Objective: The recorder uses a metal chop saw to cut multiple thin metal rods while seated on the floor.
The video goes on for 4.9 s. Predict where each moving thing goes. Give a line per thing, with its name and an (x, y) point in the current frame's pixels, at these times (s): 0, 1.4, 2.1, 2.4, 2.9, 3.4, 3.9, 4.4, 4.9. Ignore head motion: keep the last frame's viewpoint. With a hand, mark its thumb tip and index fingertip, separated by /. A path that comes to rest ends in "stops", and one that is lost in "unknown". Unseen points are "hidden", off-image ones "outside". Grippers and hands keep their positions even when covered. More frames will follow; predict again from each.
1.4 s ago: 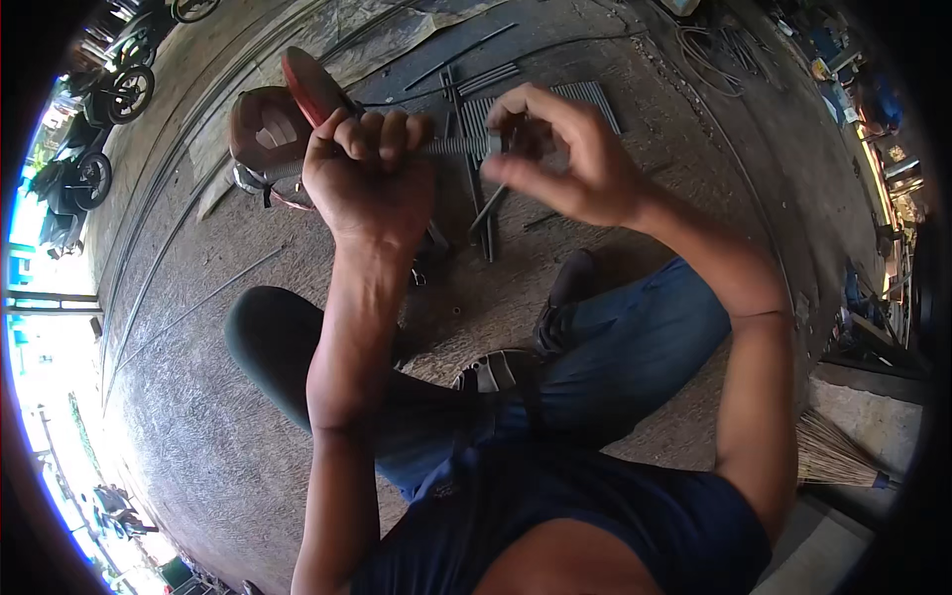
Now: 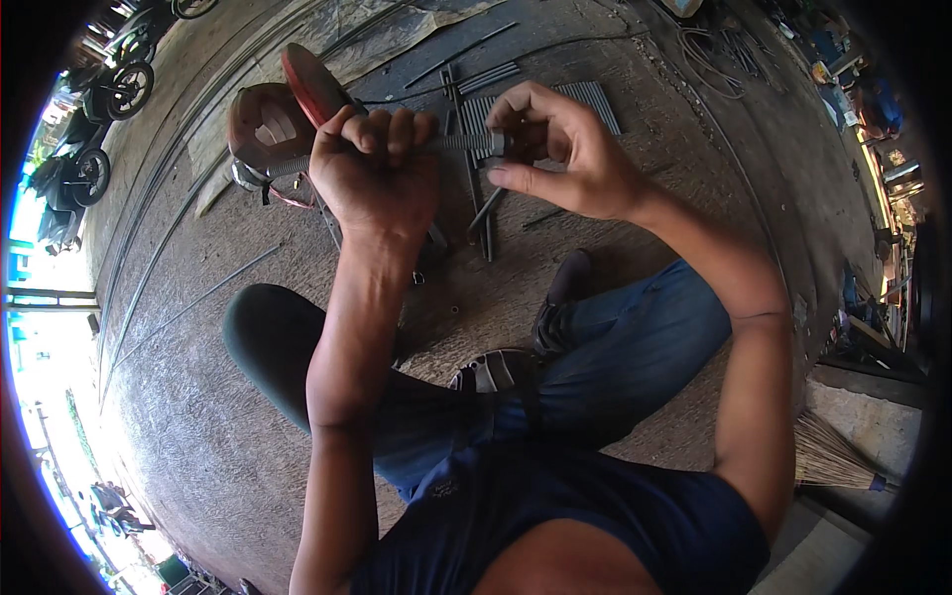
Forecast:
threaded steel rod: (399, 149) (412, 150) (423, 149) (420, 149) (437, 123) (525, 139) (498, 125) (522, 116) (606, 115)
small hex nut: (497, 143) (497, 146) (495, 148) (494, 147) (516, 97) (552, 92) hidden hidden hidden
left hand: (351, 112)/(349, 153) (357, 113)/(359, 153) (364, 112)/(366, 153) (361, 114)/(365, 152) (371, 101)/(416, 92) (517, 137)/(505, 108) (494, 117)/(493, 128) (498, 103)/(492, 109) (520, 148)/(510, 146)
right hand: (493, 156)/(501, 147) (498, 157)/(495, 134) (491, 166)/(496, 161) (492, 160)/(496, 156) (520, 102)/(511, 111) (547, 83)/(553, 99) (513, 158)/(515, 151) (517, 147)/(512, 143) (596, 134)/(593, 137)

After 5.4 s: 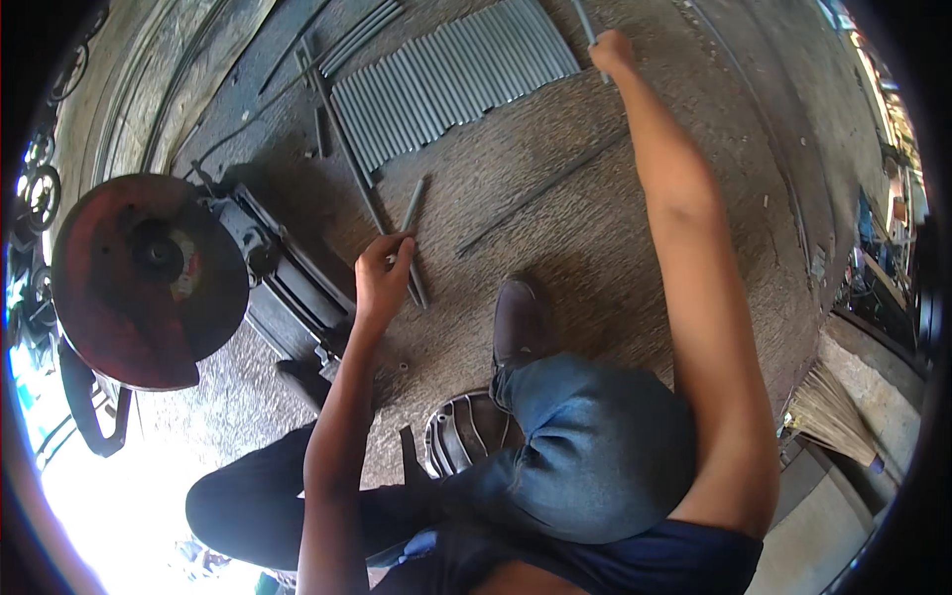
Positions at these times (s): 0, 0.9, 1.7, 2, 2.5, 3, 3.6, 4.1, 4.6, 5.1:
threaded steel rod: (589, 33) hidden (557, 32) stops
threaded steel rod: (412, 213) (412, 213) (412, 213) (402, 217) (352, 214) (396, 165) (378, 131) stops
short threaded steel rod: (418, 284) (418, 284) (418, 284) (418, 284) (418, 284) (418, 284) (418, 284) (396, 257) (191, 406) outside
left hand: (408, 243)/(409, 237) (310, 449)/(310, 411) (238, 462)/(225, 443) (243, 446)/(230, 428) (256, 433)/(243, 414) (269, 439)/(255, 420) (280, 434)/(267, 416) (274, 465)/(260, 447) (144, 532)/(134, 504) (114, 515)/(113, 488)
right hand: (590, 44)/(596, 46) (410, 135)/(421, 124) (419, 214)/(431, 217) (407, 224)/(404, 222) (370, 207)/(367, 204) (411, 153)/(419, 149) (415, 187)/(423, 182) (405, 242)/(403, 239) (252, 258)/(252, 266) (164, 441)/(164, 440)

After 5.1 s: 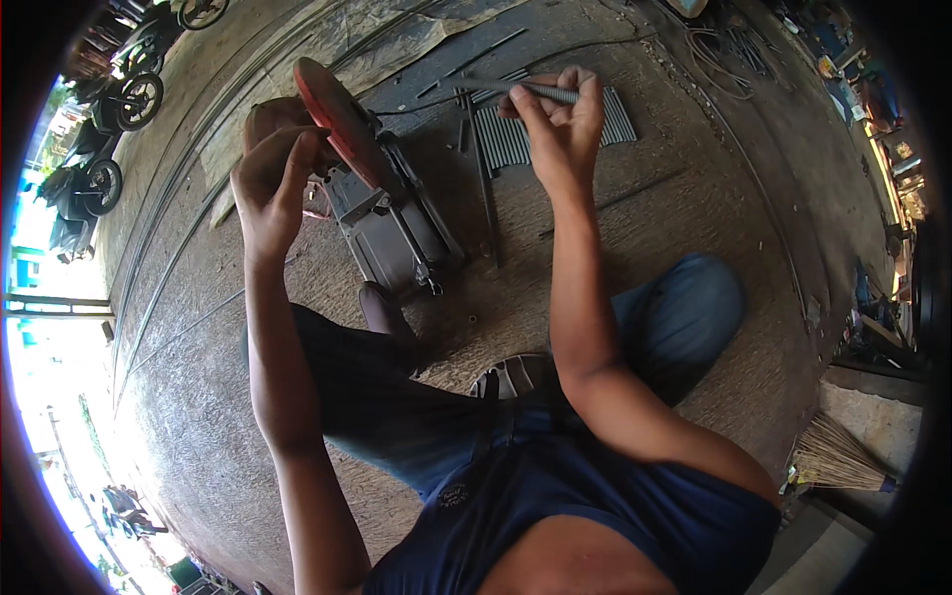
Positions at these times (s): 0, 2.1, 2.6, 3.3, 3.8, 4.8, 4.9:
short threaded steel rod: (524, 89) (477, 142) (432, 164) (416, 172) stops
red metal chop saw: (342, 149) (350, 155) (358, 160) (354, 169) stops
left hand: (311, 136)/(322, 134) (273, 144)/(272, 130) (305, 157)/(294, 125) (281, 168)/(270, 146) (280, 159)/(268, 136) stops
right hand: (517, 89)/(556, 74) (497, 155)/(486, 147) (435, 170)/(439, 162) (427, 171)/(421, 163) (424, 173)/(418, 164) (424, 176)/(423, 168) (424, 176)/(423, 169)

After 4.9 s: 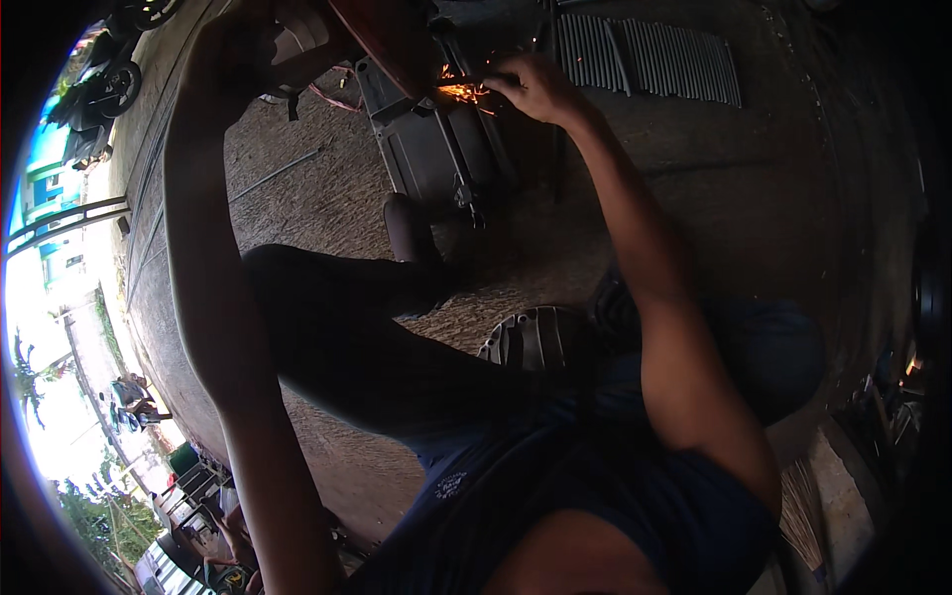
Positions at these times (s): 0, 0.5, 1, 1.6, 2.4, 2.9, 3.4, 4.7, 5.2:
short threaded steel rod: (474, 80) (506, 84) (484, 73) (478, 75) (472, 80) (472, 81) (495, 88) (477, 69) (476, 73)
left hand: (285, 51)/(273, 17) (283, 43)/(275, 28) (291, 39)/(291, 6) (282, 50)/(279, 15) (277, 48)/(280, 18) (283, 49)/(286, 13) (280, 45)/(284, 21) (267, 30)/(279, 11) (239, 22)/(270, 8)
right hand: (487, 82)/(487, 72) (520, 88)/(520, 99) (486, 79)/(494, 75) (481, 78)/(489, 71) (484, 83)/(481, 73) (478, 82)/(483, 77) (511, 89)/(508, 104) (479, 67)/(484, 59) (481, 72)/(484, 62)

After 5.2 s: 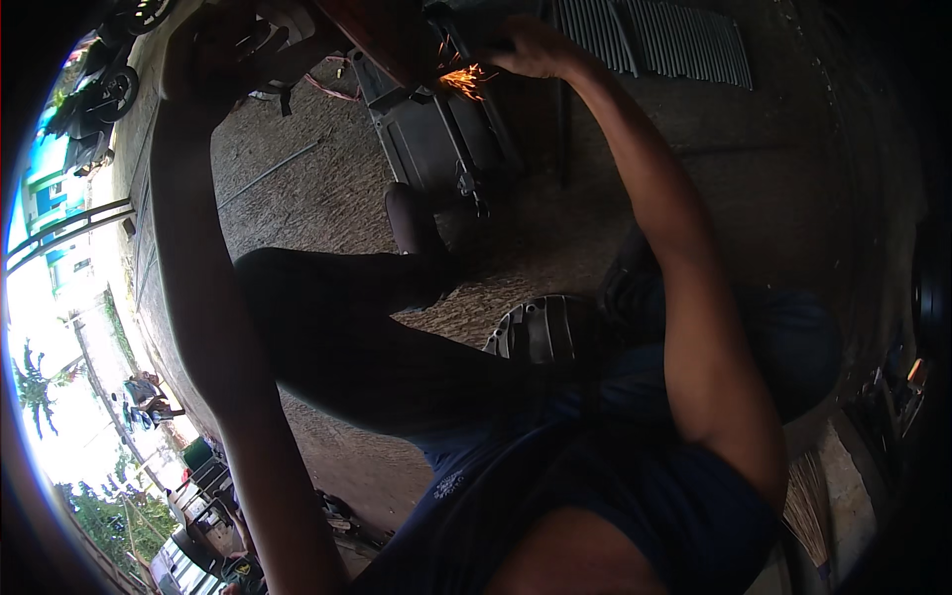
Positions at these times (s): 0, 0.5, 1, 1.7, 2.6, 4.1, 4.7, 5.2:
short threaded steel rod: (474, 57) (473, 59) (474, 54) (480, 57) (474, 51) (493, 51) (467, 46) (467, 41)
left hand: (218, 21)/(252, 3) (209, 17)/outside (212, 9)/outside (203, 21)/(246, 4) (203, 23)/(254, 1) (242, 43)/(262, 12) (265, 43)/(267, 15) (255, 43)/(264, 22)
right hand: (479, 55)/(482, 45) (481, 59)/(483, 48) (481, 54)/(481, 47) (480, 55)/(500, 68) (486, 60)/(505, 51) (496, 49)/(504, 54) (465, 52)/(458, 33) (461, 48)/(464, 35)

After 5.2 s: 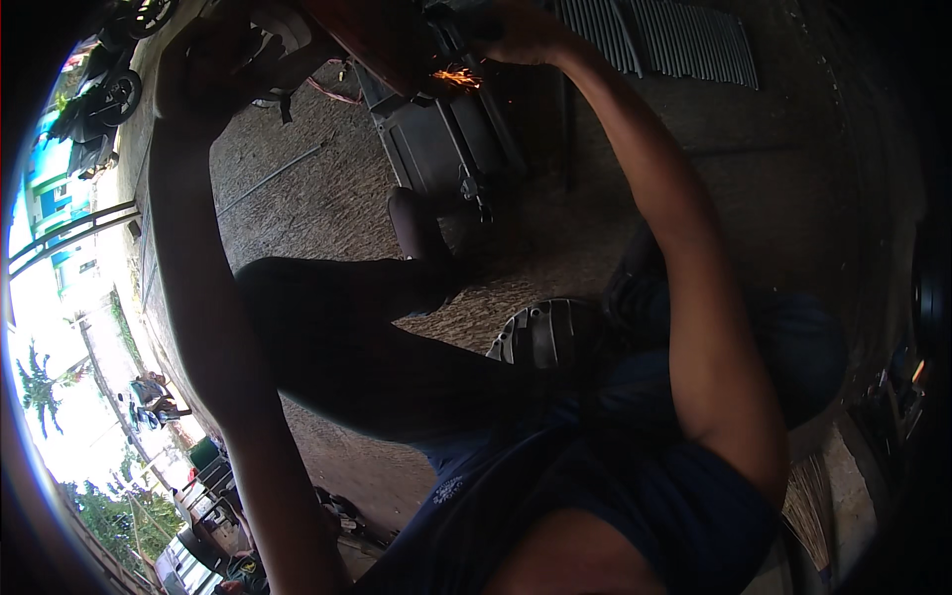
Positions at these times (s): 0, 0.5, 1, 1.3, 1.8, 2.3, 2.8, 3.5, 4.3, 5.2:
short threaded steel rod: (467, 45) (461, 40) (468, 52) (471, 54) (470, 57) (507, 85) (496, 84) (475, 59) stops
left hand: (252, 51)/(259, 29) (254, 53)/(259, 25) (260, 54)/(261, 27) (268, 40)/(269, 6) (252, 42)/(256, 20) (255, 50)/(250, 19) (253, 57)/(251, 26) (247, 58)/(248, 31) (246, 59)/(249, 35) (239, 58)/(245, 39)
right hand: (461, 51)/(464, 38) (460, 37)/(471, 29) (463, 54)/(470, 45) (478, 59)/(493, 48) (481, 63)/(508, 53) (530, 80)/(536, 101) (516, 79)/(523, 89) (473, 56)/(488, 44) (480, 61)/(483, 50) (476, 69)/(473, 50)

